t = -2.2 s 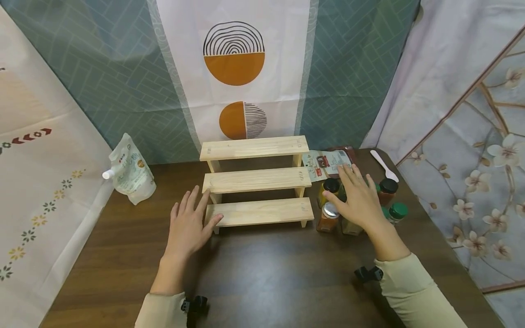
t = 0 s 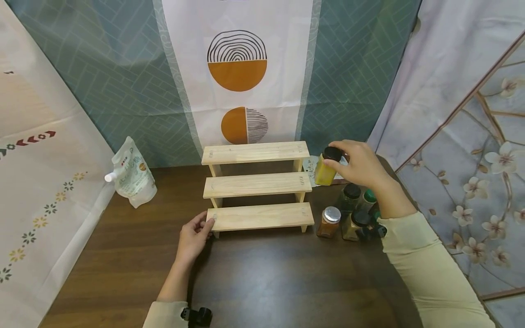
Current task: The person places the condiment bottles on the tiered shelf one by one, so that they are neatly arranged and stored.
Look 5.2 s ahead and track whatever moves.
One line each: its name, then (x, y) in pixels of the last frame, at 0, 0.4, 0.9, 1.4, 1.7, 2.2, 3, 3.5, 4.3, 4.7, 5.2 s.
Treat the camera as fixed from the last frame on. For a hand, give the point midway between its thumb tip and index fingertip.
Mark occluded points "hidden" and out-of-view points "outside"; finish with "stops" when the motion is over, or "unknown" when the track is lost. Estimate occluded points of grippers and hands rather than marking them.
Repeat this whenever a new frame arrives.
yellow spice jar with black lid: (328, 167) (318, 155) (299, 144) (278, 139) (263, 140) (247, 138) (223, 140) stops
right hand: (325, 154) (316, 142) (295, 131) (271, 125) (256, 126) (239, 123) (211, 125) (228, 127) (275, 141) (292, 151) (314, 159)

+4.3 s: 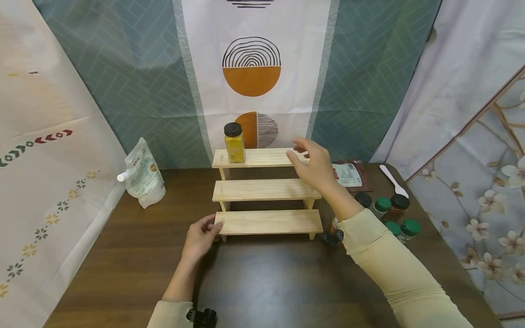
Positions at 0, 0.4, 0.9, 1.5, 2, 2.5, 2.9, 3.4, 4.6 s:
green herb jar with black lid: (362, 201) (362, 201) (362, 201) (362, 201) (362, 201) (364, 205) (363, 206) (362, 200) (349, 163)
right hand: (288, 146) (304, 156) (326, 165) (348, 181) (359, 193) (357, 200) (355, 202) (358, 190) (344, 154)

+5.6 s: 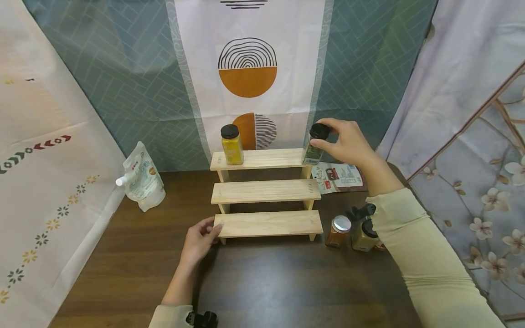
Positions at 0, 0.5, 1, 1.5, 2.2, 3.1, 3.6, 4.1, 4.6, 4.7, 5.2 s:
green herb jar with black lid: (316, 144) (294, 144) (278, 144) (270, 143) stops
right hand: (311, 134) (289, 134) (272, 133) (260, 133) (269, 131) (312, 155) (333, 166) (351, 180) (369, 188) (371, 191) (376, 203)

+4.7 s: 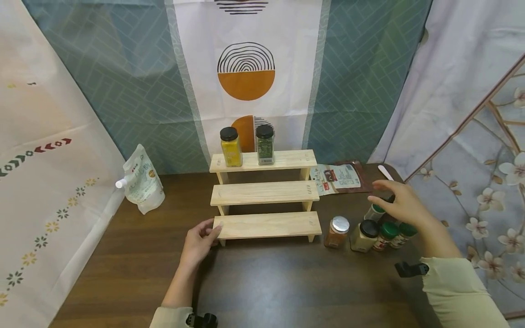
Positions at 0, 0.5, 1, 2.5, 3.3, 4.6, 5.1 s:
white seasoning bottle with green cap: (374, 213) (374, 213) (375, 209) (345, 158) (317, 142) (299, 143) (299, 143)
right hand: (369, 191) (374, 204) (374, 203) (343, 146) (313, 129) (310, 138) (329, 154)

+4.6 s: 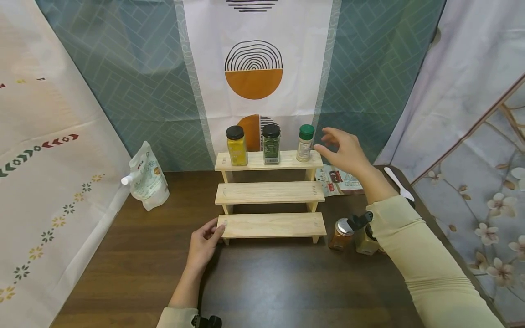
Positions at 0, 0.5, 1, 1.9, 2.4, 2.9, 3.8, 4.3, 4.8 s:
red spice jar with black lid: hidden hidden (393, 215) (393, 215) (393, 215) (398, 213) (376, 191) (356, 184) (331, 183)
right hand: (317, 138) (336, 155) (351, 169) (387, 190) (395, 202) (394, 205) (374, 179) (353, 172) (327, 171)

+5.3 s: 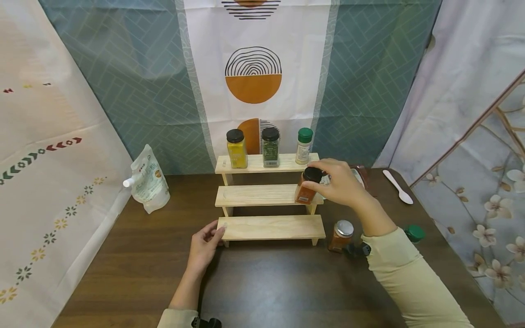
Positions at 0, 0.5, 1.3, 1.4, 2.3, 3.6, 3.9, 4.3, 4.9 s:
red spice jar with black lid: (308, 186) (293, 185) (267, 183) (263, 183) (243, 182) (235, 183) stops
right hand: (303, 176) (286, 175) (259, 173) (255, 173) (233, 172) (247, 181) (259, 185) (278, 190) (299, 197)

